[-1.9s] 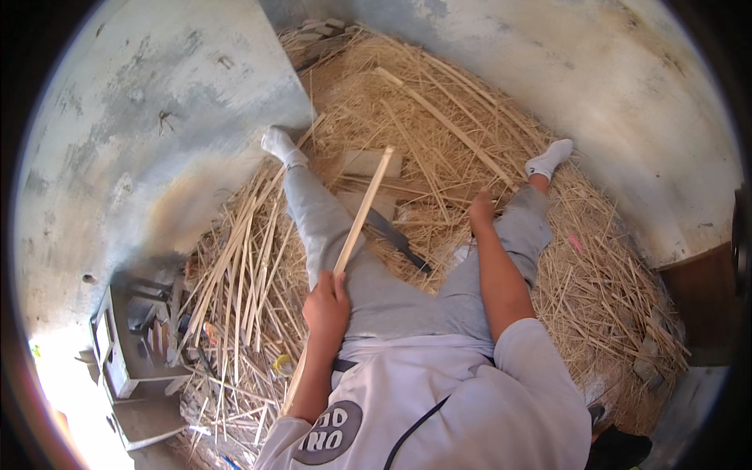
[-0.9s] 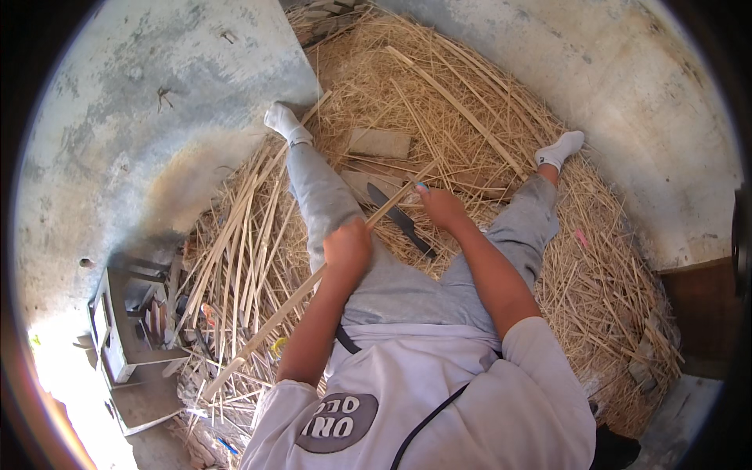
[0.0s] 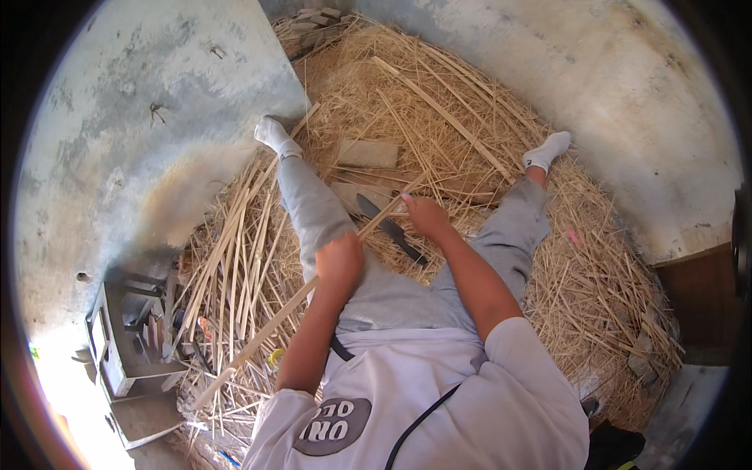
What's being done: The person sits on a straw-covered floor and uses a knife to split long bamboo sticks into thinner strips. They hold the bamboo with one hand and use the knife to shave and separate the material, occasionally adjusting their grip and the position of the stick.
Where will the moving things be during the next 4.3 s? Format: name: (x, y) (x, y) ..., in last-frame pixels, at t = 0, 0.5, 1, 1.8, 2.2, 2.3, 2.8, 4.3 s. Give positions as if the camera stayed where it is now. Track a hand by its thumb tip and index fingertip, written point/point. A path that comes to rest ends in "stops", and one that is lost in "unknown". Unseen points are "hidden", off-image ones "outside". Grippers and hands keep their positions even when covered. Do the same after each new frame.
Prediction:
blue utility knife: (404, 196) (438, 190) (372, 216) (406, 203) (385, 211) (393, 205) (432, 196) (425, 190)
right hand: (403, 198)/(411, 209) (432, 188)/(436, 206) (365, 219)/(386, 233) (403, 202)/(412, 217) (381, 211)/(395, 224) (394, 204)/(408, 219) (426, 194)/(433, 209) (424, 191)/(426, 207)

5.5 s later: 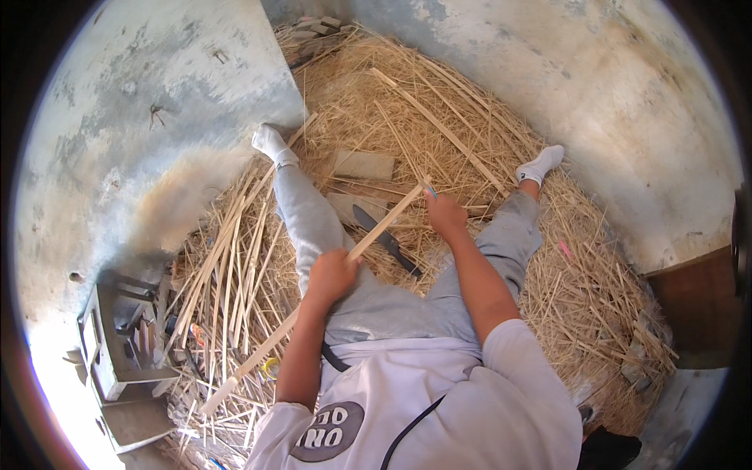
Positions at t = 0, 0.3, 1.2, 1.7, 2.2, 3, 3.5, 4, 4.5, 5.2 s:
long flat bamboo strip: (314, 294) (318, 282) (322, 279) (311, 296) (319, 280) (323, 287) (325, 276) (319, 277) (303, 295) (314, 283)
blue utility knife: (430, 193) (435, 193) (365, 222) (409, 200) (394, 208) (387, 208) (400, 206) (355, 225) (416, 203) (364, 225)
left hand: (360, 258)/(348, 261) (359, 255)/(345, 249) (347, 245)/(339, 248) (354, 255)/(346, 255) (352, 249)/(338, 249) (349, 255)/(334, 253) (345, 255)/(334, 254) (339, 248)/(329, 246) (350, 257)/(342, 260) (346, 248)/(337, 248)
right hand: (425, 192)/(433, 206) (434, 191)/(435, 210) (362, 226)/(380, 233) (410, 200)/(418, 215) (391, 208)/(402, 225) (386, 210)/(399, 220) (400, 207)/(408, 225) (355, 230)/(369, 240) (415, 201)/(420, 219) (361, 227)/(376, 241)

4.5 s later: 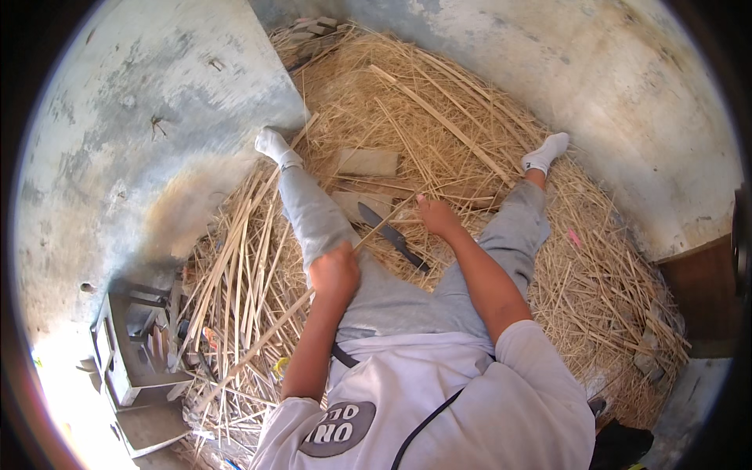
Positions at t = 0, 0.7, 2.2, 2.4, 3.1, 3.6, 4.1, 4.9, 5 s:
long flat bamboo strip: (310, 294) (321, 282) (330, 270) (323, 277) (326, 279) (330, 274) (343, 250) (340, 258) (340, 256)
blue utility knife: (421, 199) (368, 222) (431, 184) (394, 204) (422, 183) (386, 213) (376, 209) (394, 204) (381, 215)
left hand: (355, 254)/(348, 258) (351, 246)/(342, 246) (366, 244)/(352, 254) (358, 242)/(347, 253) (357, 249)/(346, 261) (354, 240)/(343, 255) (352, 237)/(342, 252) (359, 247)/(346, 254) (356, 245)/(347, 252)
right hand: (419, 197)/(426, 214) (366, 224)/(382, 238) (428, 181)/(424, 202) (391, 205)/(402, 216) (415, 185)/(427, 205) (385, 214)/(400, 224) (374, 214)/(394, 217) (392, 208)/(404, 215) (377, 222)/(392, 223)

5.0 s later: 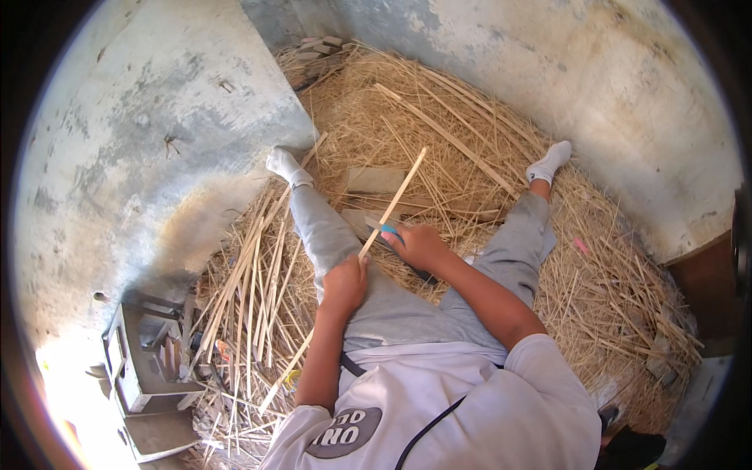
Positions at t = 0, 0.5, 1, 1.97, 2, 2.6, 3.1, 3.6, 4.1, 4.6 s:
long flat bamboo strip: (350, 270) (348, 288) (348, 284) (346, 285) (345, 285) (344, 289) (343, 284) (346, 286) (336, 296) (327, 309)
blue utility knife: (389, 230) (445, 197) (384, 234) (388, 233) (386, 235) (419, 217) (392, 234) (442, 207) (407, 226) (442, 207)
right hand: (385, 237)/(400, 238) (441, 196)/(452, 214) (381, 239)/(397, 247) (389, 235)/(403, 246) (385, 238)/(398, 248) (419, 217)/(425, 233) (392, 239)/(405, 241) (438, 208)/(448, 220) (404, 228)/(415, 239) (440, 206)/(451, 221)

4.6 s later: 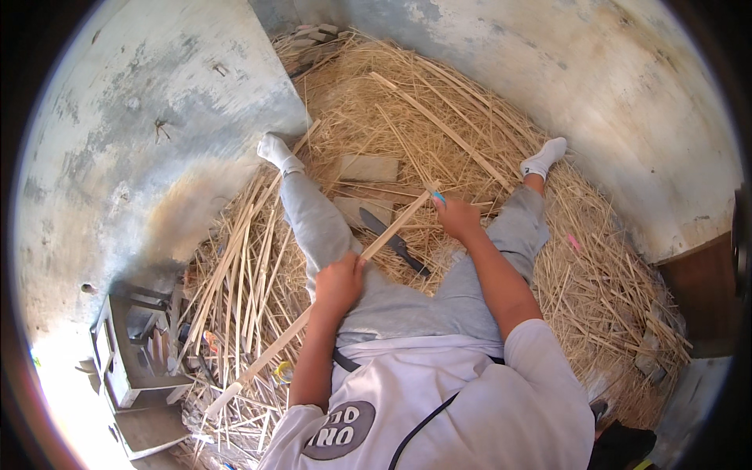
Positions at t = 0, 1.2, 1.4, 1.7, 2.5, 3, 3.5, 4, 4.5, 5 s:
long flat bamboo strip: (320, 298) (359, 251) (381, 236) (379, 239) (357, 242) (353, 248) (339, 273) (357, 235) (357, 236) (353, 210)
blue utility knife: (438, 197) (452, 178) (479, 180) (484, 183) (377, 227) (472, 181) (385, 224) (412, 199) (381, 232) (505, 185)
left hand: (362, 262)/(355, 261) (367, 252)/(359, 250) (361, 261)/(345, 262) (356, 262)/(344, 266) (356, 250)/(348, 257) (343, 276)/(337, 286) (348, 268)/(339, 278) (342, 261)/(339, 280) (350, 264)/(345, 281) (344, 265)/(344, 281)
right hand: (436, 197)/(446, 212) (430, 177)/(429, 181) (467, 162)/(466, 169) (474, 172)/(464, 181) (377, 235)/(392, 229) (472, 186)/(471, 194) (388, 227)/(402, 233) (412, 205)/(418, 212) (382, 242)/(396, 234) (501, 181)/(495, 193)

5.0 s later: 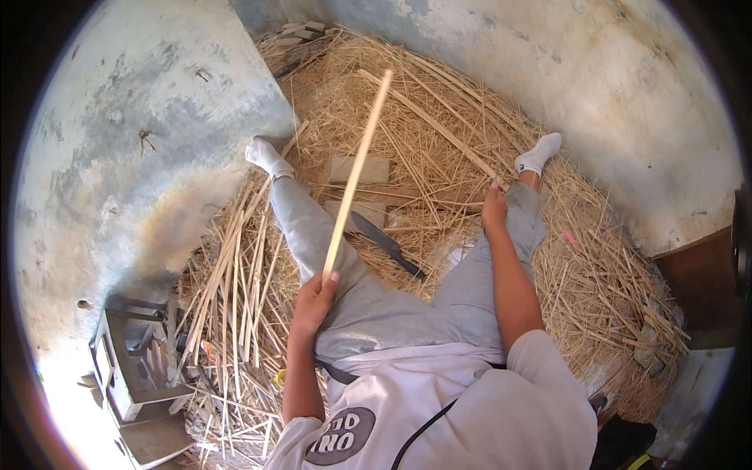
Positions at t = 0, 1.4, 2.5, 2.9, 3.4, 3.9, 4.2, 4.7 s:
long flat bamboo strip: (342, 217) (380, 236) (376, 242) (375, 240) (374, 251) (356, 251) (372, 261) (369, 266)
blue utility knife: (497, 183) (467, 176) (389, 250) (381, 256) (398, 228) (423, 199) (394, 248) (397, 252)
left hand: (336, 275)/(336, 290) (351, 288)/(335, 287) (334, 301)/(329, 312) (333, 304)/(324, 316) (336, 314)/(327, 329) (289, 349)/(285, 355) (325, 337)/(311, 336) (363, 283)/(352, 271)
right hand: (493, 179)/(487, 191) (443, 170)/(449, 179) (389, 257)/(405, 262) (384, 264)/(399, 259) (400, 232)/(412, 233) (424, 203)/(432, 219) (392, 256)/(408, 262) (397, 259)/(412, 258)

